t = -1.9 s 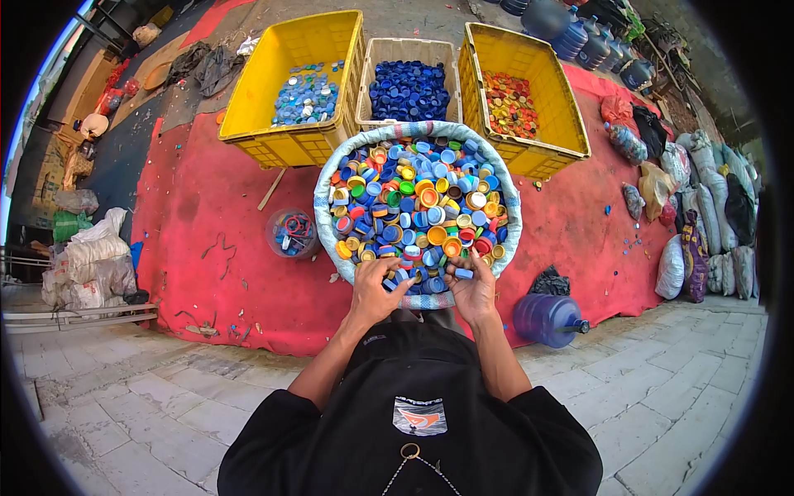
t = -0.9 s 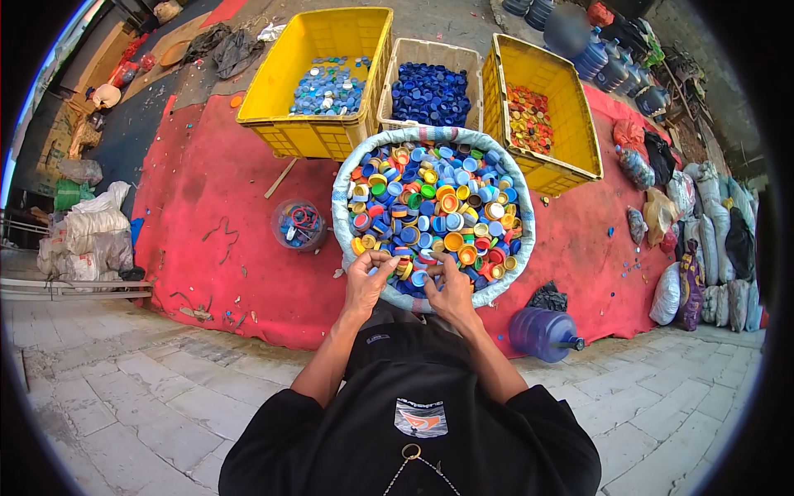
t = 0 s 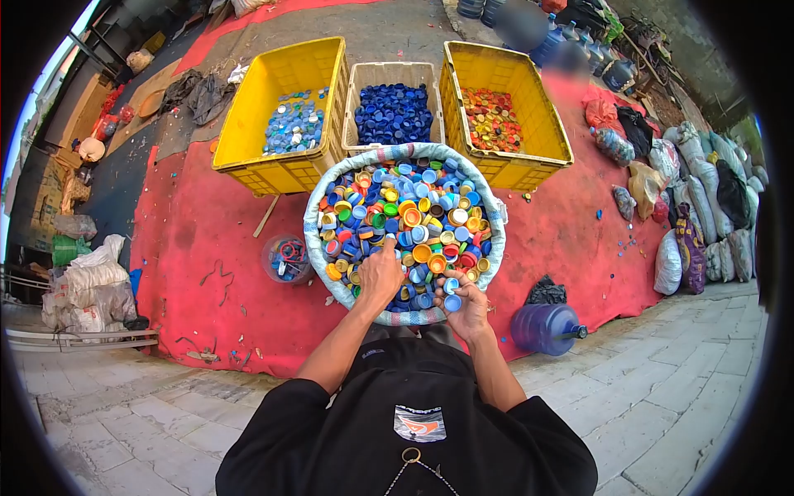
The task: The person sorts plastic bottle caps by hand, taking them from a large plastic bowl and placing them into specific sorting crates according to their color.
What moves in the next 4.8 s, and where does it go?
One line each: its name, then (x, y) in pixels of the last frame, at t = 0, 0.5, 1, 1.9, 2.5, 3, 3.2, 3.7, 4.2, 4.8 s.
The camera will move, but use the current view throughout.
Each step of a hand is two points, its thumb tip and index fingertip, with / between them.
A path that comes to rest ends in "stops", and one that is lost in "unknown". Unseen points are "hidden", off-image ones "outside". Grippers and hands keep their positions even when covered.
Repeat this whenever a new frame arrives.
light blue bottle caps: hidden (368, 265) (312, 218) hidden hidden hidden hidden hidden hidden hidden
light blue bottle caps: (453, 296) (425, 277) (349, 224) hidden hidden hidden hidden hidden hidden hidden
left hand: (399, 259)/(394, 245) (360, 257)/(373, 250) (300, 206)/(313, 202) (349, 261)/(333, 243) (363, 253)/(354, 237) (361, 256)/(344, 236) (358, 256)/(344, 234) (354, 257)/(343, 238) (347, 249)/(358, 243) (356, 249)/(363, 249)
right hand: (458, 290)/(448, 272) (437, 267)/(425, 255) (357, 207)/(342, 205) (423, 278)/(426, 259) (423, 276)/(421, 255) (414, 280)/(413, 259) (412, 280)/(410, 259) (404, 283)/(402, 264) (371, 260)/(373, 237) (364, 265)/(375, 238)

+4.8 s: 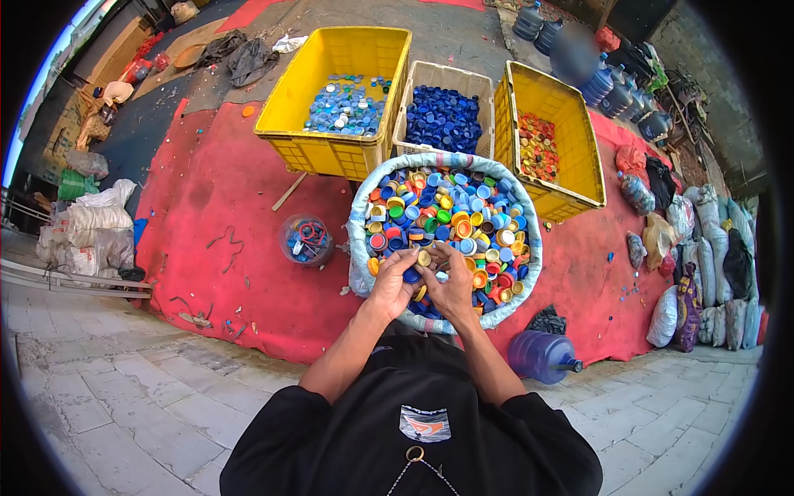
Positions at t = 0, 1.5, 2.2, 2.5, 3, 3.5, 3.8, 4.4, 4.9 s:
dark blue bottle caps: (411, 275) (389, 259) (383, 263) (390, 263) (401, 264) (414, 265) (414, 269) (404, 267) (406, 265)
left hand: (414, 251)/(419, 252) (388, 238)/(397, 251) (406, 259)/(401, 259) (416, 261)/(409, 245) (420, 256)/(408, 255) (436, 265)/(432, 267) (434, 266)/(434, 268) (403, 255)/(413, 246) (409, 243)/(412, 245)
right hand: (420, 269)/(436, 244) (436, 276)/(443, 255) (434, 260)/(444, 241) (479, 269)/(463, 261) (472, 279)/(463, 279) (430, 280)/(445, 254) (433, 276)/(440, 258) (478, 277)/(471, 262) (474, 284)/(462, 253)

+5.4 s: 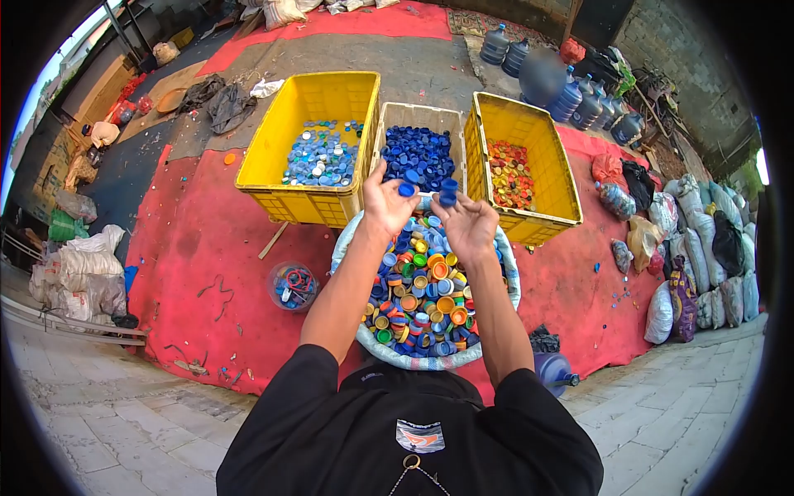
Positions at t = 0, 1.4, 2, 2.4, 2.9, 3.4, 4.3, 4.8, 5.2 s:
light blue bottle cap: hidden hidden hidden (361, 283) (394, 305) (403, 314) (403, 309) (400, 312) (396, 314)
left hand: (380, 161)/(413, 176) (365, 299)/(351, 278) (365, 295)/(356, 280) (364, 287)/(357, 277) (382, 304)/(396, 297) (393, 307)/(406, 302) (390, 306)/(404, 303) (394, 300)/(408, 298) (387, 299)/(409, 294)
right hand: (469, 204)/(453, 190) (425, 326)/(422, 312) (415, 320)/(411, 307) (414, 319)/(410, 304) (398, 326)/(413, 294) (408, 327)/(409, 304) (405, 318)/(407, 296) (406, 307)/(406, 294) (403, 322)/(407, 307)

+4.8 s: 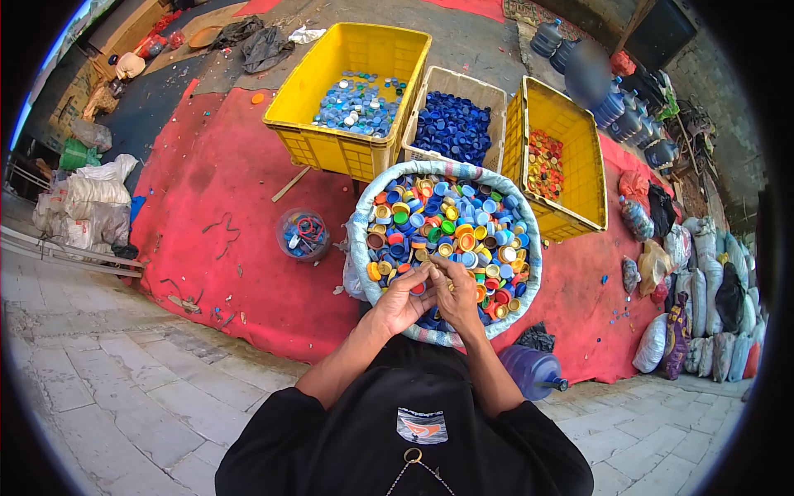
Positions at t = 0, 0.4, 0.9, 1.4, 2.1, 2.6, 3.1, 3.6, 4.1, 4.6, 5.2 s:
light blue bottle cap: (423, 277) (420, 278) hidden hidden (429, 280) (427, 283) (437, 279) (438, 279) (438, 278) (436, 286) (440, 275)
left hand: (419, 263)/(433, 263) (413, 260)/(436, 260) (417, 265)/(434, 256) (414, 258)/(426, 270) (444, 296)/(438, 267) (433, 292)/(432, 275) (435, 294)/(436, 268) (434, 300)/(435, 291) (439, 288)/(435, 267) (430, 282)/(432, 268) (407, 268)/(407, 263)
right hand: (431, 273)/(433, 259) (425, 288)/(434, 273) (419, 297)/(430, 271) (408, 300)/(421, 272) (457, 275)/(440, 268) (455, 272)/(440, 271) (456, 272)/(434, 268) (458, 268)/(434, 262) (455, 267)/(433, 259) (443, 276)/(431, 264) (447, 271)/(441, 258)

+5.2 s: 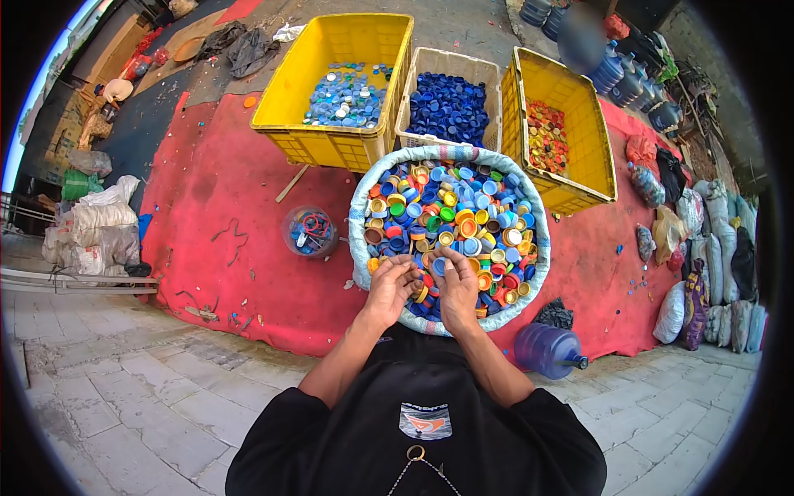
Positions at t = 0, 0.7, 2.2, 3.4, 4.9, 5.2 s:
red and orange bottle caps: hidden hidden (394, 236) (406, 263) (411, 261) (406, 266)
left hand: (405, 263)/(406, 256) (379, 245)/(372, 238) (395, 236)/(393, 223) (405, 253)/(414, 243) (410, 242)/(412, 248) (403, 251)/(409, 249)
right hand: (446, 262)/(439, 249) (434, 297)/(434, 270) (470, 288)/(482, 265) (467, 230)/(473, 230) (472, 230)/(476, 219) (473, 226)/(476, 221)

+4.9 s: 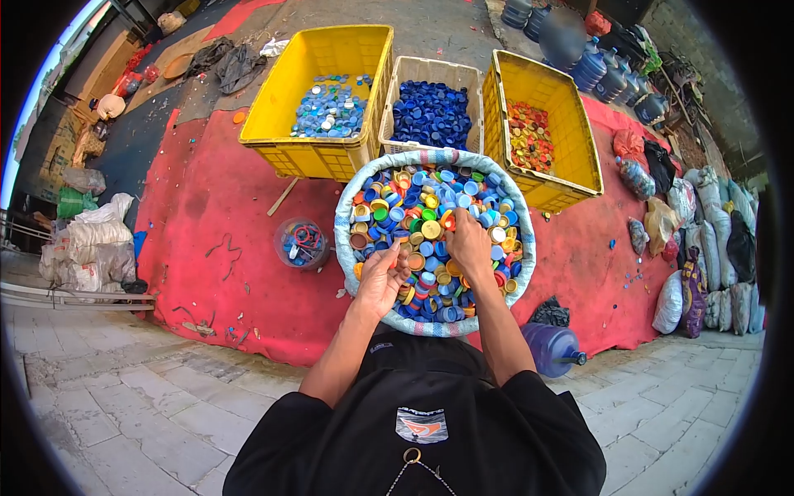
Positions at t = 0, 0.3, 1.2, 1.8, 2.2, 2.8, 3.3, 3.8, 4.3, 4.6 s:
red and orange bottle caps: (393, 262) (389, 268) (425, 268) (434, 263) (461, 265) (560, 190) hidden hidden hidden hidden
orange bottle caps: (450, 223) (451, 220) (456, 249) (461, 271) (512, 289) (577, 226) hidden hidden hidden hidden
left hand: (392, 243)/(395, 250) (386, 253)/(392, 251) (415, 259)/(425, 254) (440, 267)/(441, 262) (466, 255)/(474, 257) (565, 179)/(567, 182) (469, 161)/(480, 166) (404, 235)/(408, 233) (417, 279)/(418, 278) (406, 278)/(408, 276)
right hand: (454, 230)/(457, 219) (455, 226)/(457, 220) (420, 278)/(428, 256) (460, 271)/(454, 263) (510, 288)/(510, 269) (589, 229)/(577, 210) (565, 255)/(563, 244) (527, 279)/(538, 266) (490, 288)/(502, 273) (487, 276)/(504, 257)

